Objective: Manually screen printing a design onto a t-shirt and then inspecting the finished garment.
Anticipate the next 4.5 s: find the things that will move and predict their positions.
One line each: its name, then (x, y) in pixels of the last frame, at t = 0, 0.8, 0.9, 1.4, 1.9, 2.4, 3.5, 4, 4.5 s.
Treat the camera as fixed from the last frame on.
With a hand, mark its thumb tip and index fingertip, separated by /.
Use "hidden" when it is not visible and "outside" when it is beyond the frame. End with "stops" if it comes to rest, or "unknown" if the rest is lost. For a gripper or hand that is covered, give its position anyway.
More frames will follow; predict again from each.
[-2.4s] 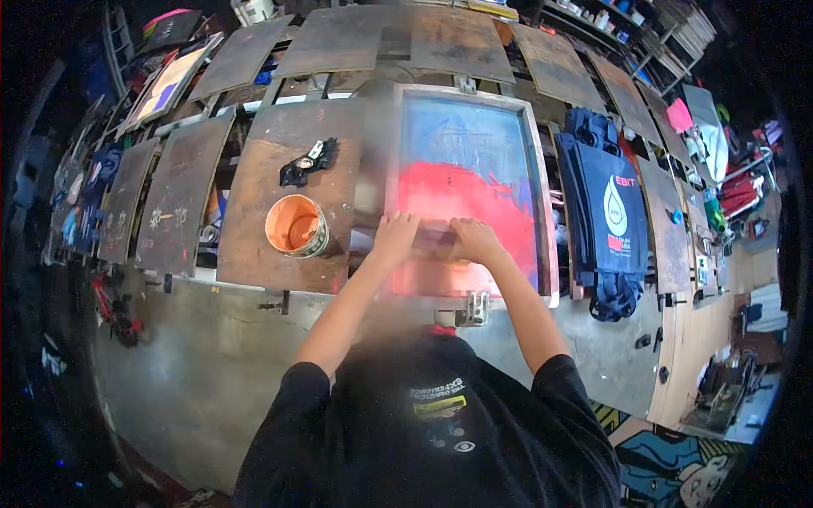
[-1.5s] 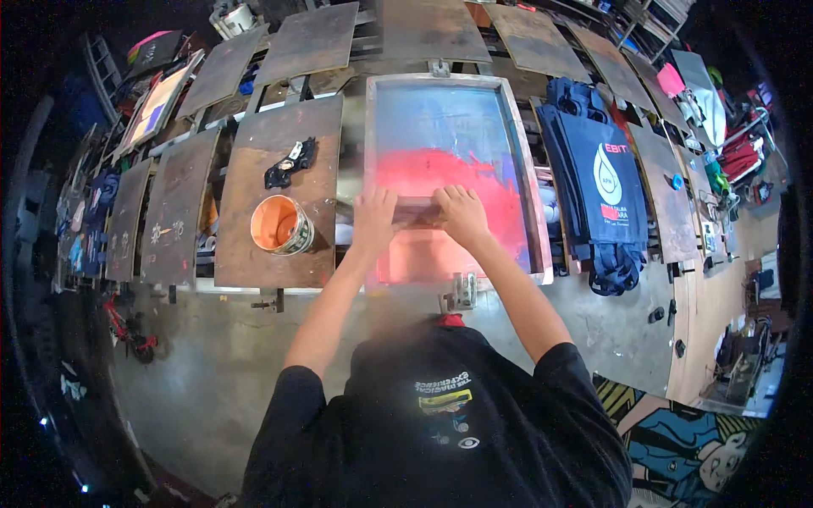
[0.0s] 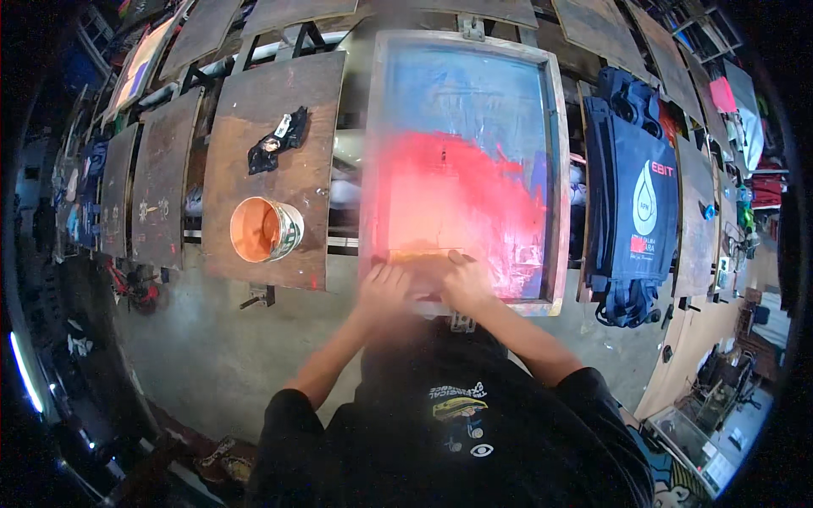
wooden squeegee: (423, 271) (424, 272) (422, 277) (424, 233) (422, 227) (416, 201) (414, 208) (415, 204) (408, 208)
left hand: (423, 296)/(411, 273) (418, 288)/(406, 267) (419, 293)/(406, 271) (407, 241)/(406, 226) (414, 241)/(400, 224) (379, 246)/(356, 225) (383, 270)/(377, 249) stops
right hand: (432, 291)/(440, 275) (443, 282)/(443, 273) (439, 289)/(444, 279) (444, 239)/(445, 232) (439, 242)/(447, 227) (431, 216)/(448, 206) (412, 231)/(414, 237) (414, 222)/(422, 235) (402, 231)/(410, 236)

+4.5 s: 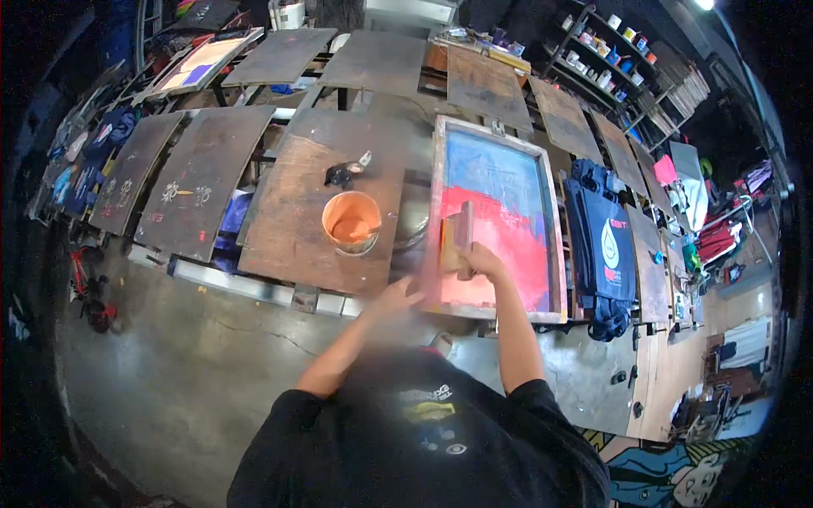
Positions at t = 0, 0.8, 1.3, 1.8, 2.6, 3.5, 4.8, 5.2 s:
wooden squeegee: (456, 239) (423, 254) (446, 254) (455, 231) (490, 254) stops
left hand: (423, 295)/(413, 280) (413, 297)/(407, 282) (413, 277)/(406, 271) (408, 292)/(398, 279) (400, 285)/(388, 276) (394, 282)/(384, 275) (400, 281)/(394, 286) (399, 281)/(396, 284)
right hand: (452, 254)/(454, 262) (422, 239)/(436, 239) (431, 239)/(443, 243) (401, 240)/(415, 239) (550, 292)/(564, 278) (545, 301)/(559, 279) stops

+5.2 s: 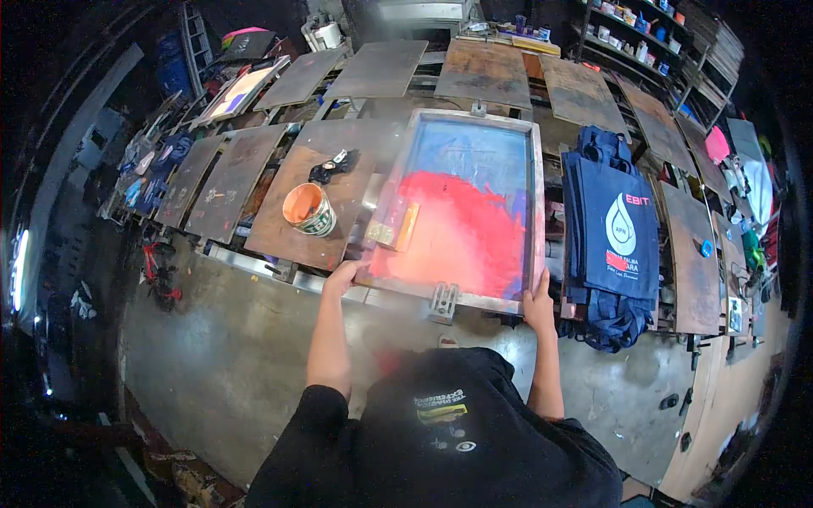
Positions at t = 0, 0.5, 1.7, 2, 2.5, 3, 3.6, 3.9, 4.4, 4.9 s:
red and blue printing screen: (460, 204) (460, 204) (460, 204) (463, 205) (463, 204) (465, 206) (461, 192) (459, 183) (346, 217) (222, 321)
left hand: (369, 261)/(372, 265) (370, 260)/(373, 263) (373, 265)/(372, 266) (363, 253)/(369, 264) (357, 250)/(366, 267) (343, 249)/(352, 262) (350, 244)/(355, 258) (337, 252)/(344, 270) (251, 325)/(267, 331) (218, 416)/(231, 422)
right hand: (528, 292)/(550, 269) (528, 293)/(550, 268) (533, 293)/(555, 268) (533, 292)/(556, 268) (527, 284)/(531, 289) (513, 278)/(515, 286) (527, 279)/(530, 288) (532, 291)/(536, 298) (449, 339)/(462, 343) (312, 363)/(325, 364)

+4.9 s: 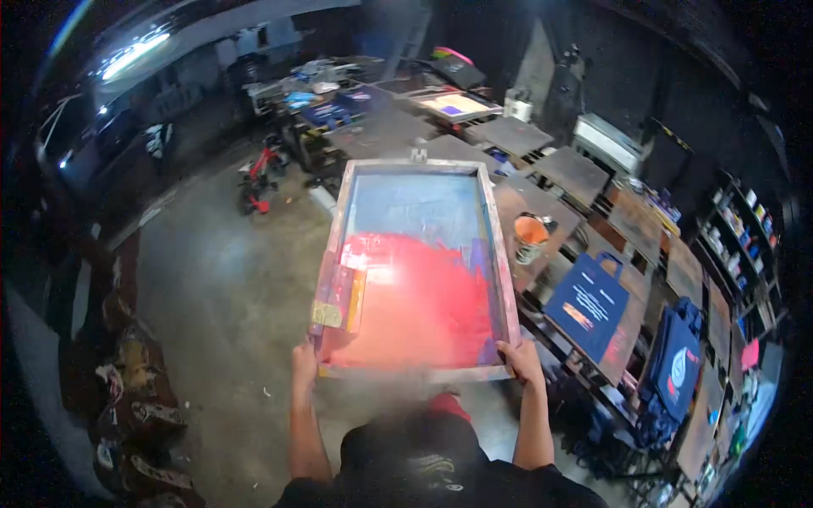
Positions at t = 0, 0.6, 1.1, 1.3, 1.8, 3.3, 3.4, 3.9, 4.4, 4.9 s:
red and blue printing screen: (417, 263) (301, 233) (254, 204) (254, 192) (272, 168) (404, 149) (406, 150) (410, 164) stops
left hand: (309, 338)/(317, 353) (234, 314)/(241, 329) (197, 275)/(205, 288) (194, 255)/(201, 267) (204, 208)/(207, 220) (342, 133)/(340, 145) (346, 134)/(343, 145) (348, 148)/(348, 158) stops
right hand: (500, 345)/(503, 352) (382, 274)/(386, 277) (319, 228)/(324, 233) (309, 217)/(315, 223) (299, 200)/(304, 204) (385, 166)/(383, 171) (387, 166)/(385, 171) (390, 186)/(392, 196) (390, 185)/(396, 192) (389, 186)/(396, 189)

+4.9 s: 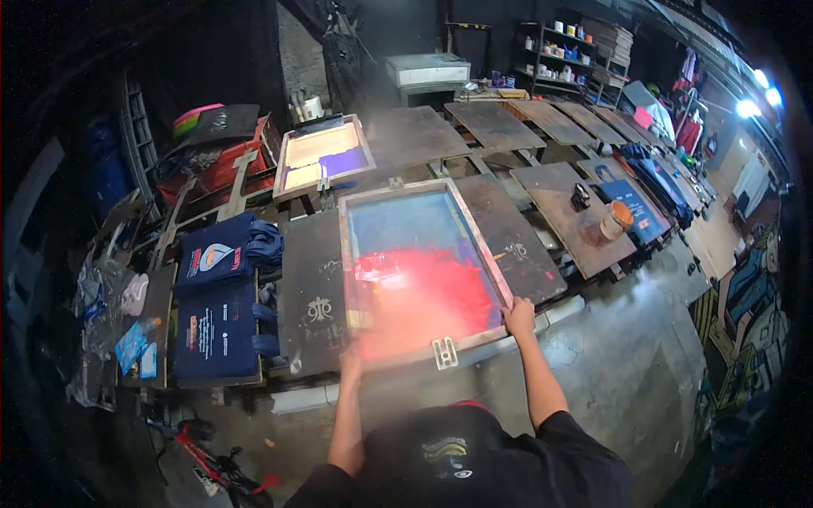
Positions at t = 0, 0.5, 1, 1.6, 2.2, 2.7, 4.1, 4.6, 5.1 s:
left hand: (354, 339)/(361, 344) (364, 351)/(362, 353) (358, 351)/(350, 348) (584, 320)/(578, 324) (645, 319)/(638, 326) (660, 281)/(658, 284) (624, 255)/(622, 257) (640, 221)/(638, 222) (641, 208)/(640, 210)
right hand: (506, 310)/(517, 304) (508, 323)/(516, 316) (510, 324)/(516, 316) (616, 320)/(613, 320) (658, 334)/(655, 336) (677, 296)/(676, 298) (659, 232)/(657, 234) (659, 226)/(658, 228) (659, 239)/(657, 241)

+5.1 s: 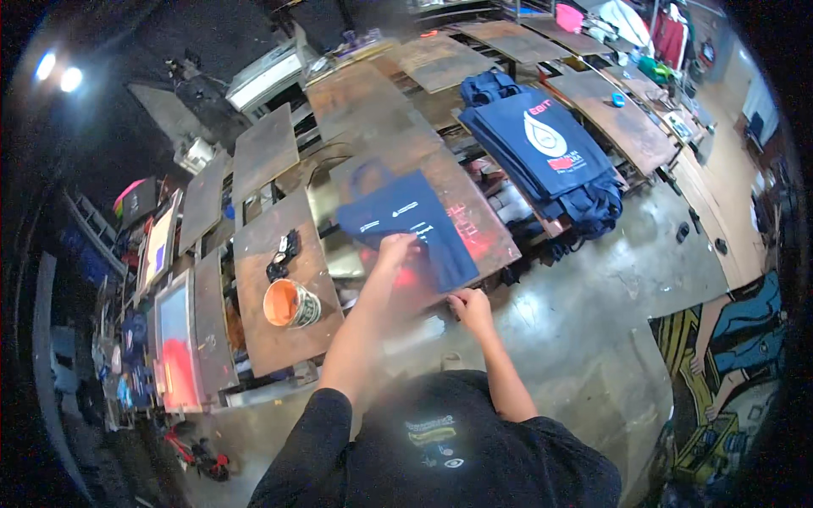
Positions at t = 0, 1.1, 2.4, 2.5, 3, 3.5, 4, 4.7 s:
navy printed tote bag: (409, 231) (402, 232) (270, 457) (268, 468) (255, 476) (221, 460) (207, 466) (185, 471)
left hand: (413, 235)/(414, 238) (379, 221)/(381, 224) (214, 487)/(203, 479) (222, 499)/(206, 493) (216, 503)/(222, 507) (182, 480)/(190, 487) (185, 489)/(186, 494) (198, 494)/(197, 491)
right hand: (450, 297)/(454, 296) (453, 290)/(457, 283) (242, 445)/(237, 430) (236, 453)/(231, 439) (225, 457)/(218, 443) (191, 439)/(181, 419) (182, 443)/(171, 427) (183, 488)/(174, 478)

